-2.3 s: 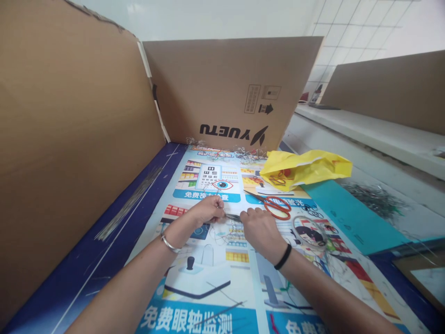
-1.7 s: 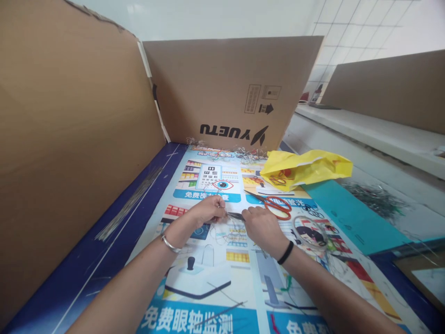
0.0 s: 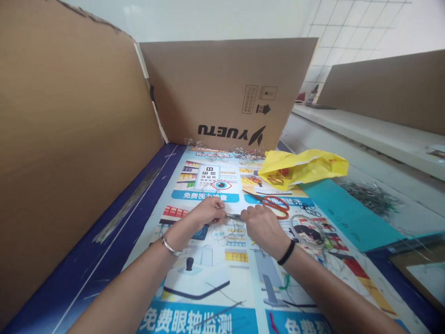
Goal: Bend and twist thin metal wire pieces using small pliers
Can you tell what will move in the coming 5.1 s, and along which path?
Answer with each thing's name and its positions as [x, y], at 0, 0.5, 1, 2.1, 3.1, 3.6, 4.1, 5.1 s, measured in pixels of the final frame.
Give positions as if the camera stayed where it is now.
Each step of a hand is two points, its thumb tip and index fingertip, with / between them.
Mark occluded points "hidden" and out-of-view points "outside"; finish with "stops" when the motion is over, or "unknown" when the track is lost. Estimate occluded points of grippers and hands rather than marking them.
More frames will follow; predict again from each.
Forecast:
small needle-nose pliers: [238, 217] [247, 208] [246, 211] [242, 214] [240, 215] [240, 216] [239, 217] [239, 219]
thin bent metal wire piece: [227, 218] [227, 212] [232, 210] [231, 215] [230, 217] [229, 217] stops
left hand: [226, 216]/[223, 209] [226, 209]/[221, 204] [231, 209]/[224, 205] [232, 215]/[228, 210] [230, 216]/[227, 210] [230, 217]/[227, 211] [229, 219]/[227, 211] [228, 220]/[226, 212]
right hand: [251, 221]/[248, 222] [250, 211]/[250, 212] [257, 214]/[255, 215] [253, 215]/[250, 216] [251, 214]/[249, 217] [251, 216]/[250, 219] [251, 219]/[249, 220] [253, 223]/[248, 224]

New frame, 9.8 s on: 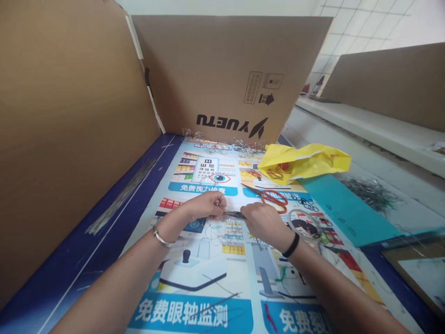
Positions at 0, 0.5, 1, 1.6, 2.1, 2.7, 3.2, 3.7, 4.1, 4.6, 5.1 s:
left hand: [221, 214]/[224, 209] [220, 214]/[224, 209] [221, 214]/[222, 209] [221, 215]/[223, 209] [223, 214]/[224, 207] [224, 217]/[225, 209] [221, 217]/[224, 210] [220, 216]/[224, 210] [221, 216]/[224, 210] [223, 204]/[220, 199] [226, 205]/[222, 198]
right hand: [251, 217]/[248, 219] [250, 216]/[247, 218] [250, 216]/[246, 219] [245, 216]/[245, 219] [242, 218]/[246, 222] [241, 220]/[245, 223] [251, 220]/[248, 223] [249, 220]/[246, 221] [249, 220]/[245, 222] [245, 212]/[247, 214] [244, 209]/[247, 210]

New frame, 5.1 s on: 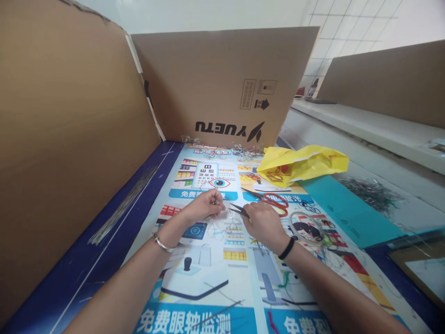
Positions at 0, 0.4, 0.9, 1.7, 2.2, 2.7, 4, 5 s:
small needle-nose pliers: [243, 212] [242, 211] [242, 211] [245, 203] [252, 204] [252, 200] [253, 199] [249, 203]
thin bent metal wire piece: [224, 212] [228, 213] [231, 213] [229, 207] [227, 209] [233, 209] [236, 208] [236, 210]
left hand: [226, 210]/[221, 204] [222, 213]/[224, 204] [227, 213]/[229, 216] [221, 199]/[221, 202] [218, 198]/[217, 201] [224, 201]/[222, 206] [228, 202]/[227, 206] [231, 208]/[230, 212]
right hand: [244, 214]/[247, 215] [245, 214]/[248, 215] [245, 215]/[248, 215] [241, 208]/[245, 215] [250, 207]/[253, 210] [244, 203]/[243, 206] [244, 202]/[246, 208] [243, 206]/[246, 211]

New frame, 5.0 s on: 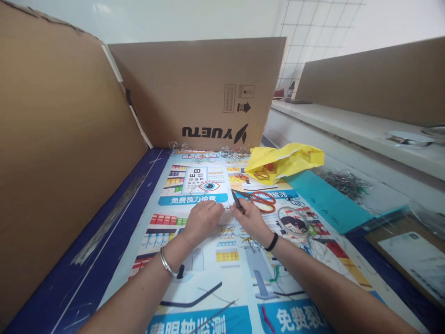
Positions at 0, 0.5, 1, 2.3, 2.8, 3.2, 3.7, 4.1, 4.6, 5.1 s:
small needle-nose pliers: [238, 203] [237, 203] [233, 207] [232, 211] stops
left hand: [221, 210]/[220, 214] [219, 205]/[221, 208] [217, 201]/[218, 207] [217, 204]/[218, 207] [217, 205]/[217, 208] [218, 206]/[217, 210] [219, 208]/[218, 212] stops
right hand: [232, 206]/[236, 211] [230, 207]/[233, 211] [228, 211]/[231, 216] [234, 215]/[240, 213] [233, 217]/[240, 214] stops

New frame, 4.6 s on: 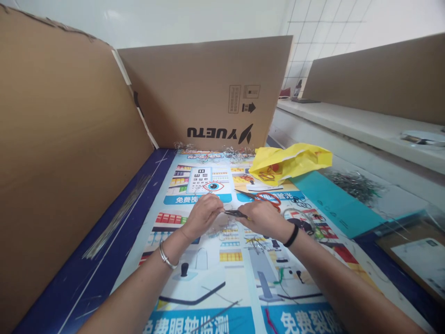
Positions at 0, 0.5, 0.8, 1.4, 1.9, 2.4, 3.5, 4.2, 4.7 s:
small needle-nose pliers: [237, 214] [237, 215] [237, 215] [239, 208] stops
thin bent metal wire piece: [223, 214] [224, 215] [224, 215] [227, 209] [227, 207] [227, 207] [225, 203] [224, 204] [221, 205]
left hand: [224, 209]/[224, 212] [224, 211]/[224, 212] [225, 211]/[224, 213] [221, 211]/[223, 211] [219, 211]/[224, 210] [219, 212]/[225, 213] [217, 199]/[214, 195] [217, 202]/[216, 197] [211, 198]/[211, 197]
right hand: [238, 218]/[245, 217] [238, 218]/[245, 218] [239, 220]/[245, 219] [242, 211]/[247, 211] [243, 205]/[246, 202] [247, 203]/[246, 203] [242, 206]/[248, 206] [242, 207]/[246, 206] [240, 207]/[244, 206]

